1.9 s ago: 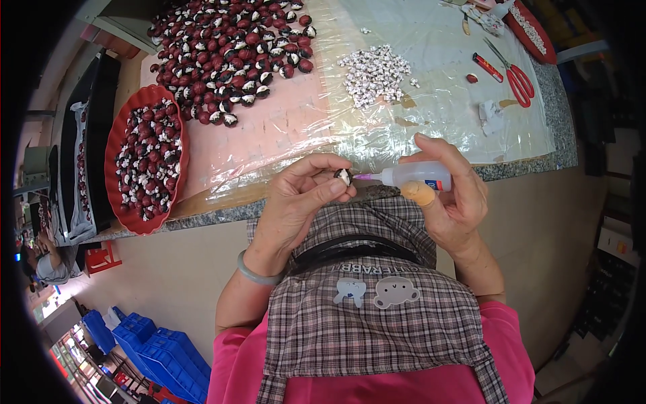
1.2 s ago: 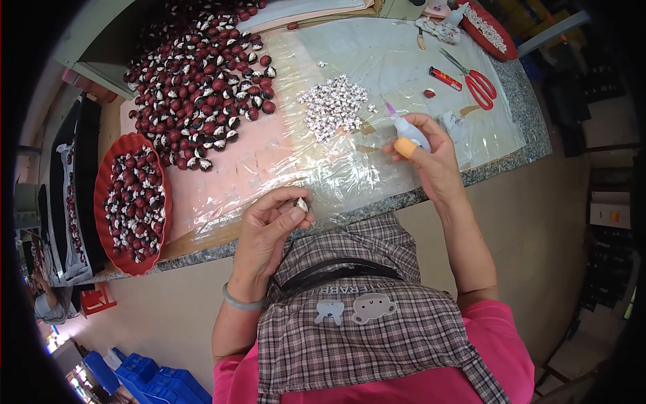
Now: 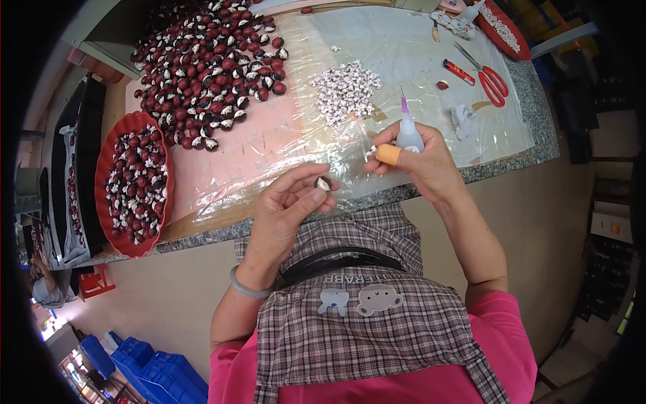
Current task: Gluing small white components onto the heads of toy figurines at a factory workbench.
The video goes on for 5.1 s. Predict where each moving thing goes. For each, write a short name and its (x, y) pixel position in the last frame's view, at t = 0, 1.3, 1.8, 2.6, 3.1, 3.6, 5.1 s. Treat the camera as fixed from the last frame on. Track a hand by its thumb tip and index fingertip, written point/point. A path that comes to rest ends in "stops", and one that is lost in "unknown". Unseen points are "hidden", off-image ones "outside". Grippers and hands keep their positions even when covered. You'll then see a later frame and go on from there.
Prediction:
glue bottle with purple nozzle: (409, 135) (371, 199) (387, 179) (388, 182) (402, 168) (408, 175) (409, 127)
red, black and white figurine: (323, 185) (327, 200) (195, 177) hidden hidden hidden hidden
red, black and white figurine: hidden hidden hidden (211, 159) (311, 180) (327, 190) (302, 182)
small white component: (370, 153) (333, 198) hidden hidden hidden hidden hidden
left hand: (320, 191)/(325, 170) (328, 204)/(330, 185) (215, 174)/(210, 152) (214, 163)/(214, 148) (305, 187)/(315, 161) (326, 197)/(328, 174) (301, 186)/(310, 170)
right hand: (381, 150)/(377, 143) (342, 201)/(347, 195) (358, 187)/(355, 175) (367, 191)/(363, 167) (394, 174)/(392, 149) (404, 182)/(413, 134) (395, 138)/(399, 118)

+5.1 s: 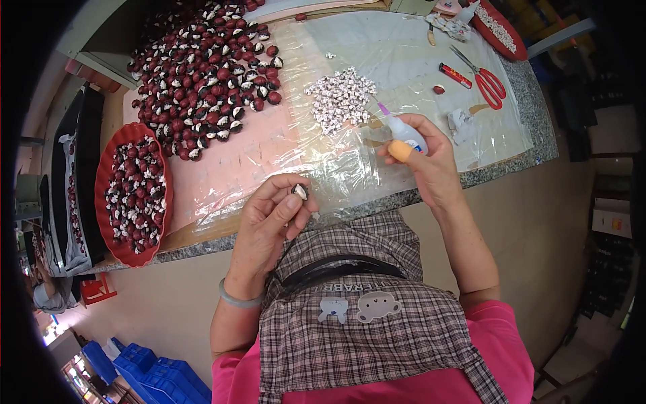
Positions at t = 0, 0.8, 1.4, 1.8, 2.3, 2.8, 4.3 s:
glue bottle with purple nozzle: (406, 133) (371, 137) (387, 179) (377, 193) (375, 200) (372, 198) (396, 174)
red, black and white figurine: (299, 192) (301, 194) (323, 195) (326, 198) (329, 203) (327, 203) hidden
small white component: hidden hidden (343, 189) (337, 198) (335, 201) (334, 201) hidden
left hand: (298, 196)/(306, 179) (301, 196)/(311, 178) (324, 205)/(327, 183) (328, 209)/(331, 186) (330, 211)/(335, 186) (328, 211)/(332, 190) (302, 195)/(311, 174)
right hand: (391, 145)/(395, 125) (367, 141)/(362, 125) (353, 192)/(350, 181) (344, 200)/(347, 192) (339, 205)/(346, 198) (341, 203)/(345, 198) (384, 186)/(387, 156)

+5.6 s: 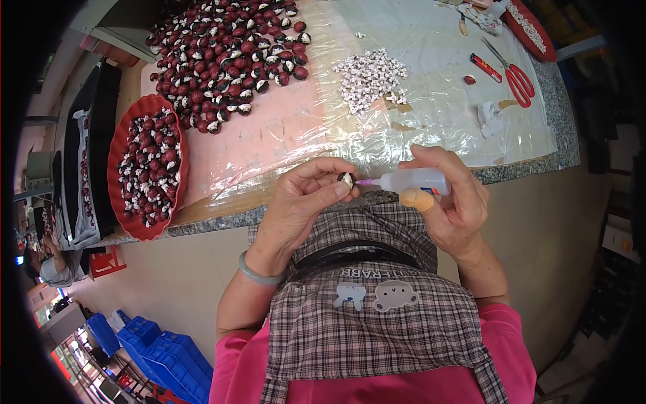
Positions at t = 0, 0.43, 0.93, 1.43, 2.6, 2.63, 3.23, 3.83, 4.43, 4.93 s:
glue bottle with purple nozzle: (414, 182) (452, 130) (418, 108) (426, 100) (445, 169) (441, 172) (424, 174) (409, 188) (405, 184) (419, 177)
red, black and white figurine: (345, 181) (330, 174) (333, 166) (336, 166) (334, 160) (334, 160) (355, 178) (365, 189) (359, 192) hidden
small white component: hidden hidden hidden hidden (415, 171) (413, 171) (385, 176) (370, 190) (368, 193) hidden
left hand: (345, 186)/(351, 167) (329, 180)/(337, 160) (329, 173)/(337, 152) (334, 172)/(342, 153) (330, 168)/(339, 143) (329, 168)/(338, 143) (352, 183)/(358, 160) (363, 197)/(368, 174) (355, 200)/(363, 179) (252, 118)/(237, 105)
right hand: (400, 193)/(417, 147) (445, 144)/(456, 117) (415, 111)/(412, 95) (413, 103)/(411, 94) (425, 175)/(426, 162) (424, 174)/(425, 162) (393, 180)/(394, 170) (377, 195)/(380, 184) (373, 202)/(373, 169) (384, 184)/(386, 167)

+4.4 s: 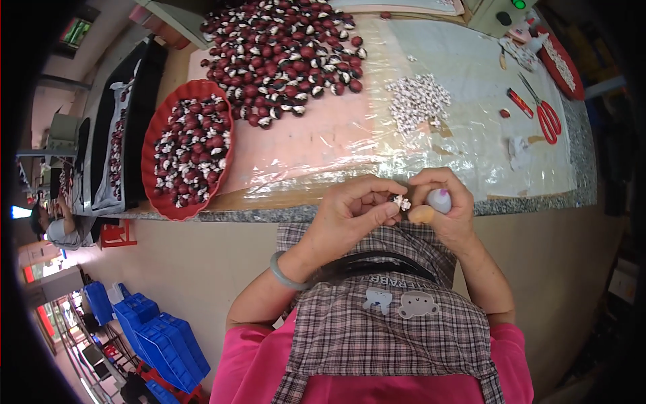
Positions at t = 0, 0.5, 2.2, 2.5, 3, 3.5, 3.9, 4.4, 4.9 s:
glue bottle with purple nozzle: (439, 200) (450, 195) (465, 187) (461, 189) (457, 192) (470, 181) (453, 145) (410, 133) (436, 127)
red, black and white figurine: hidden hidden (387, 181) (388, 183) (389, 184) (375, 178) (352, 171) (344, 171) (357, 175)
left hand: (392, 209)/(401, 190) (301, 119)/(289, 104) (380, 182)/(392, 167) (383, 184)/(394, 169) (385, 185)/(397, 171) (370, 179)/(383, 161) (345, 175)/(356, 154) (338, 178)/(347, 154) (353, 178)/(364, 160)
right hand: (408, 213)/(412, 182) (419, 198)/(422, 183) (450, 196)/(470, 148) (447, 195)/(471, 146) (441, 204)/(464, 153) (462, 189)/(472, 158) (432, 149)/(439, 138) (407, 139)/(401, 122) (410, 140)/(406, 138)

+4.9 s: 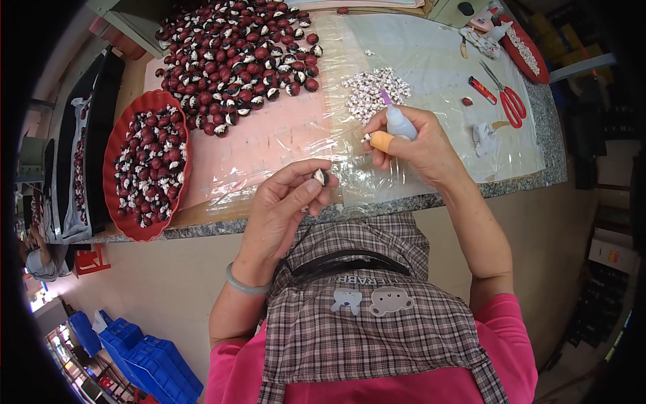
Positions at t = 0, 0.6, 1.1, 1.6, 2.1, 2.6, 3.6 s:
glue bottle with purple nozzle: (399, 122) (395, 170) (397, 179) (393, 188) (417, 172) (424, 178) (437, 173)
red, black and white figurine: (320, 178) (346, 181) (351, 186) (351, 187) (180, 150) hidden hidden
small white component: (366, 137) (359, 178) (360, 183) (357, 185) (186, 146) hidden hidden
left hand: (316, 181)/(326, 161) (349, 190)/(353, 169) (351, 193)/(357, 170) (350, 195)/(358, 172) (189, 155)/(188, 133) (227, 132)/(229, 121) (291, 151)/(284, 136)
right hand: (373, 137)/(368, 135) (370, 183)/(364, 175) (369, 185)/(368, 181) (363, 190)/(362, 184) (387, 174)/(381, 155) (396, 181)/(390, 166) (428, 185)/(429, 167)

